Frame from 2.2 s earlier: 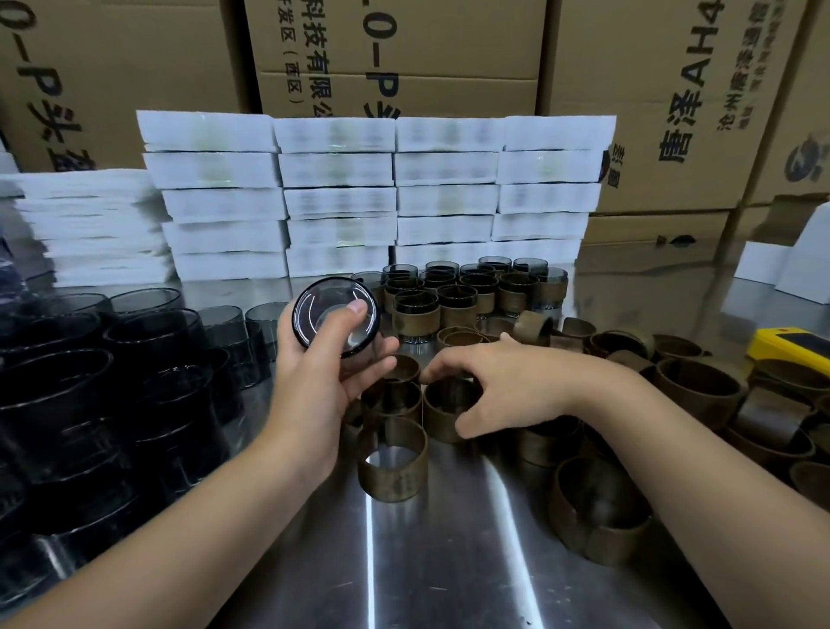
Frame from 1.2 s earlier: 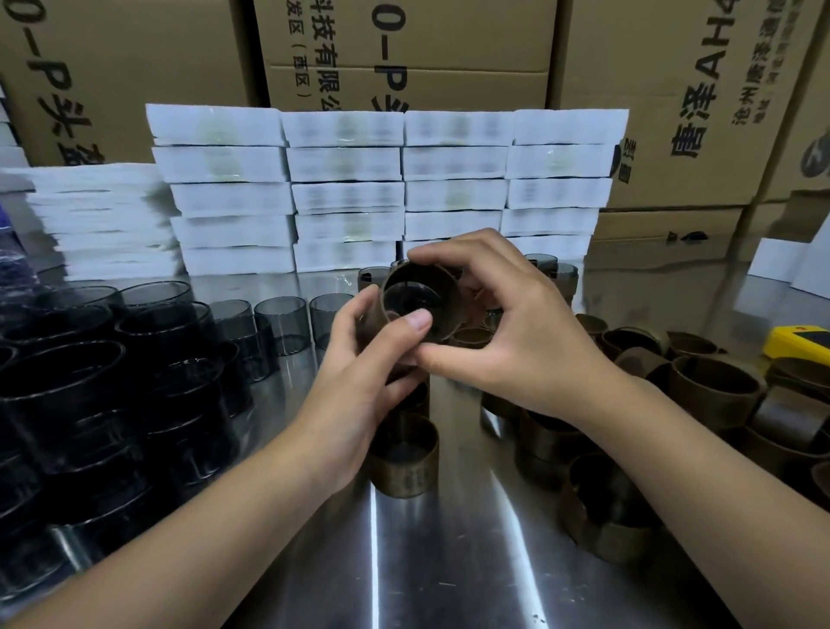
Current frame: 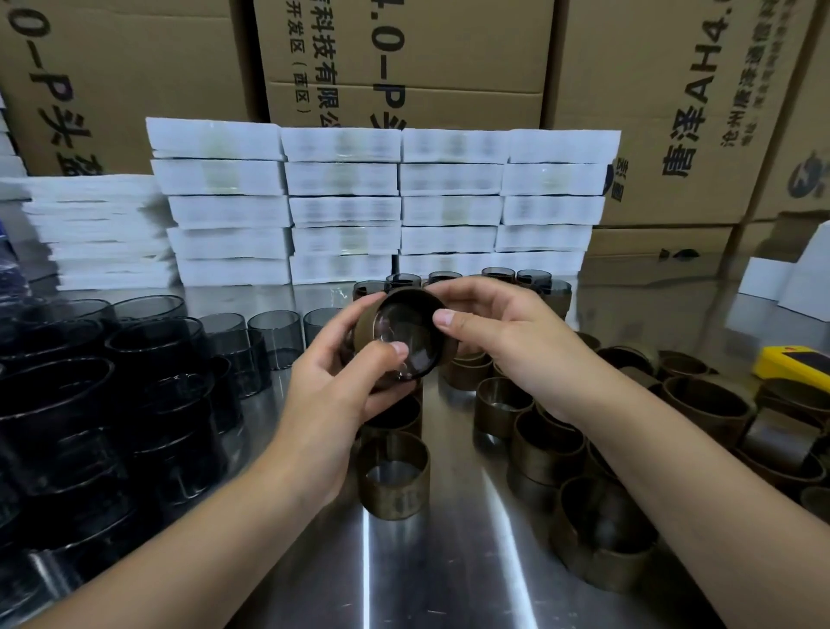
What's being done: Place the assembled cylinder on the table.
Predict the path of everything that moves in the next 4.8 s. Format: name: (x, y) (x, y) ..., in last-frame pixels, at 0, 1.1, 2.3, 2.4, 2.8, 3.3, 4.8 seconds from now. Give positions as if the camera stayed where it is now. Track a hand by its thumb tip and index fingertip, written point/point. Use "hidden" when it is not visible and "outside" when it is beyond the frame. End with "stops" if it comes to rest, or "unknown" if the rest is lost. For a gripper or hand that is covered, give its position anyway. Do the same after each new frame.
smoky black glass cylinder: (393, 335) (402, 348) (448, 298) (448, 300) (417, 321) (428, 341) (427, 345)
brown tape ring: (403, 333) (403, 350) (446, 299) (447, 301) (414, 325) (423, 345) (427, 352)
smoky black glass cylinder: (158, 354) (158, 354) (158, 354) (158, 354) (158, 354) (158, 354) (185, 365)
left hand: (406, 359)/(399, 300) (345, 298)/(417, 331) (345, 329)/(366, 316) (340, 333)/(360, 322) (437, 400)/(433, 380) (454, 425)/(463, 411) unknown
right hand: (430, 317)/(418, 300) (426, 289)/(394, 323) (454, 294)/(462, 256) (460, 304)/(460, 265) (432, 348)/(427, 303) (426, 361)/(410, 330) (186, 377)/(163, 337)

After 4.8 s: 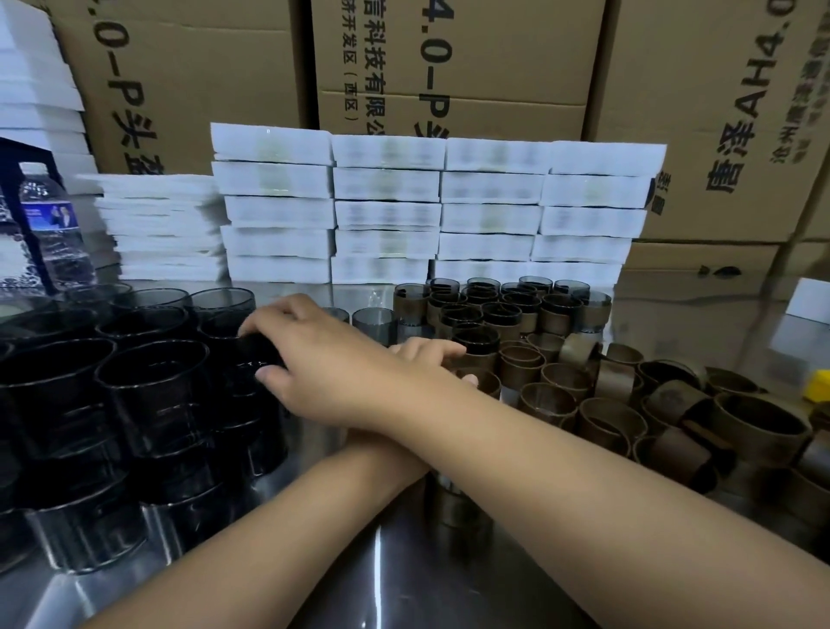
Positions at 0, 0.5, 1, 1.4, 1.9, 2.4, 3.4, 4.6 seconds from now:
smoky black glass cylinder: (259, 353) (428, 289) (453, 348) (411, 341) (410, 341) (405, 341) (464, 363) (450, 353)
brown tape ring: (459, 495) (459, 495) (459, 495) (459, 495) (444, 495) (487, 346) (490, 323) (447, 329)
right hand: (263, 363)/(242, 326) (442, 294)/(444, 288) (484, 334)/(467, 332) (436, 428)/(452, 430) (452, 509)/(453, 500) (499, 279)/(462, 322) (515, 286)/(501, 294) (466, 333)/(457, 323)

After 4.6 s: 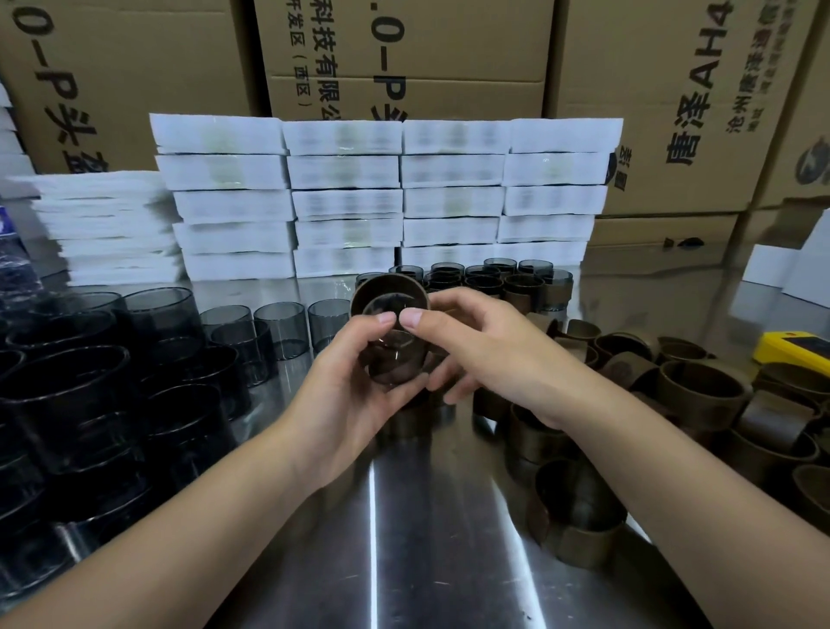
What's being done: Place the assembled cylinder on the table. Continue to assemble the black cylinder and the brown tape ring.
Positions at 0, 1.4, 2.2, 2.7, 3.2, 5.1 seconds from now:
smoky black glass cylinder: (393, 340) (397, 344) (406, 350) (405, 350) (405, 352) (367, 332)
brown tape ring: (390, 315) (399, 340) (408, 352) (406, 353) (406, 355) (367, 341)
left hand: (397, 326)/(417, 315) (353, 285)/(435, 310) (370, 299)/(419, 323) (372, 301)/(418, 328) (372, 297)/(422, 331) (449, 416)/(454, 375)
right hand: (397, 318)/(400, 309) (423, 275)/(418, 345) (414, 283)/(420, 343) (419, 287)/(443, 360) (419, 284)/(440, 357) (350, 316)/(354, 314)

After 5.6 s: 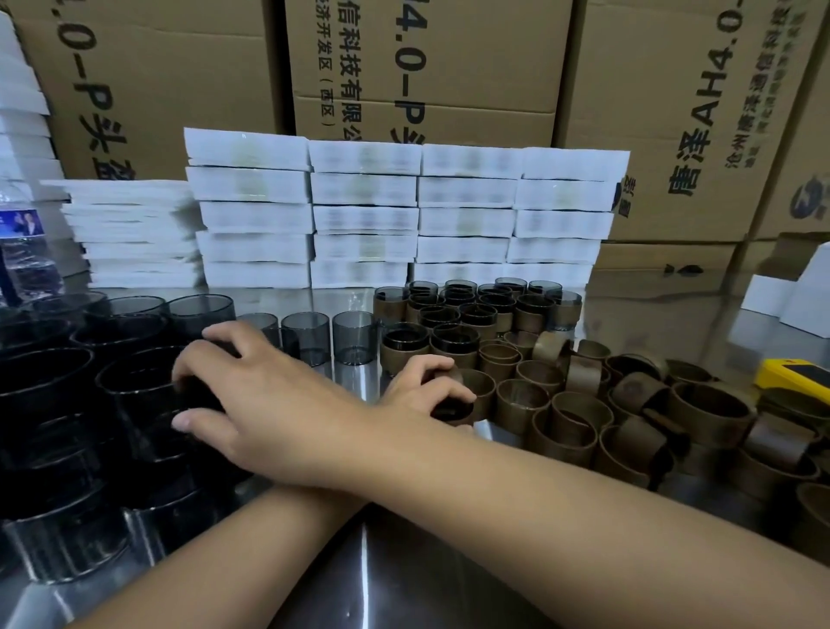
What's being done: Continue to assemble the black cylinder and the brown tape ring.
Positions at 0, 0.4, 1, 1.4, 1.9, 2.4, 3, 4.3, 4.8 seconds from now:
smoky black glass cylinder: (158, 399) (348, 295) (452, 307) (428, 339) (401, 347) (402, 350) (378, 342) (416, 356) (412, 354)
brown tape ring: hidden hidden (441, 382) (443, 381) (445, 379) (438, 369) (456, 325) (435, 349) (419, 348)
right hand: (183, 413)/(181, 374) (358, 300)/(369, 298) (478, 295)/(460, 300) (454, 308)/(435, 332) (424, 386)/(433, 362) (449, 366)/(441, 346) (474, 316)/(469, 303) (439, 332)/(435, 320) (424, 348)/(427, 315)

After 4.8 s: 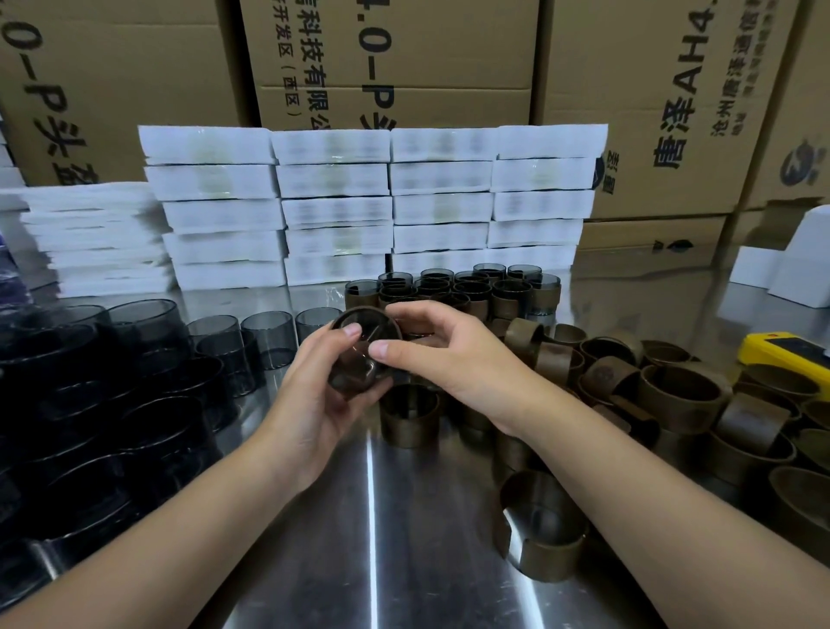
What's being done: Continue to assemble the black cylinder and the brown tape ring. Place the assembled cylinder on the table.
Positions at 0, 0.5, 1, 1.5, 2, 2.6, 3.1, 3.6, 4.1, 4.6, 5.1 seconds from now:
smoky black glass cylinder: (362, 351) (367, 353) (376, 350) (382, 360) (379, 363) (378, 363) (376, 356) (334, 358) (359, 371) (379, 380) (380, 366)
brown tape ring: (367, 345) (371, 347) (374, 342) (378, 353) (379, 364) (378, 365) (375, 357) (339, 359) (361, 377) (379, 388) (380, 376)
left hand: (358, 333)/(375, 325) (376, 358)/(377, 324) (361, 328)/(395, 322) (347, 304)/(405, 324) (333, 310)/(391, 338) (335, 310)/(390, 333) (330, 305)/(386, 327) (324, 323)/(327, 336) (377, 380)/(373, 366) (373, 384)/(352, 344) (322, 356)/(308, 307)
right hand: (369, 345)/(378, 309) (395, 326)/(391, 322) (397, 296)/(382, 336) (399, 295)/(382, 344) (397, 307)/(391, 349) (397, 304)/(396, 350) (399, 296)/(386, 339) (430, 291)/(410, 320) (427, 291)/(410, 325) (423, 296)/(406, 327) (426, 296)/(415, 331)

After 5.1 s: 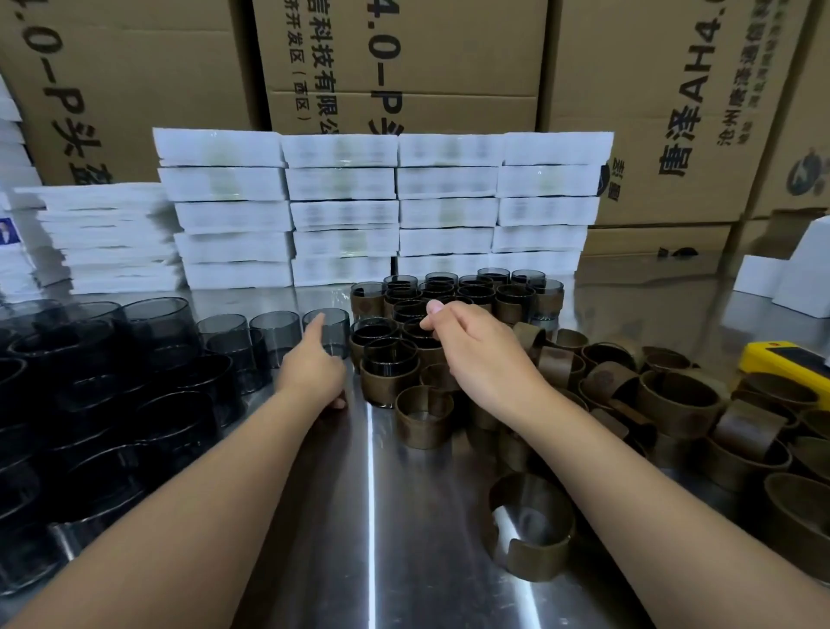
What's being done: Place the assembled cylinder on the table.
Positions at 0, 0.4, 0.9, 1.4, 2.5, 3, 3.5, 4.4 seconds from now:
smoky black glass cylinder: (327, 333) (324, 337) (291, 315) (355, 325) (346, 342) (379, 369) (407, 377) (391, 363)
brown tape ring: (424, 416) (424, 416) (424, 416) (424, 416) (478, 302) (440, 342) (424, 360) (395, 347)
left hand: (328, 355)/(314, 307) (337, 333)/(333, 325) (278, 292)/(273, 299) (351, 297)/(367, 309) (323, 301)/(355, 316) (361, 308)/(388, 327) (405, 344)/(405, 326) (372, 344)/(389, 321)
right hand: (430, 299)/(420, 333) (432, 295)/(417, 327) (383, 390)/(386, 363) (452, 347)/(420, 340) (435, 296)/(461, 283) (421, 293)/(418, 306) (409, 297)/(394, 318) (382, 342)/(401, 295)

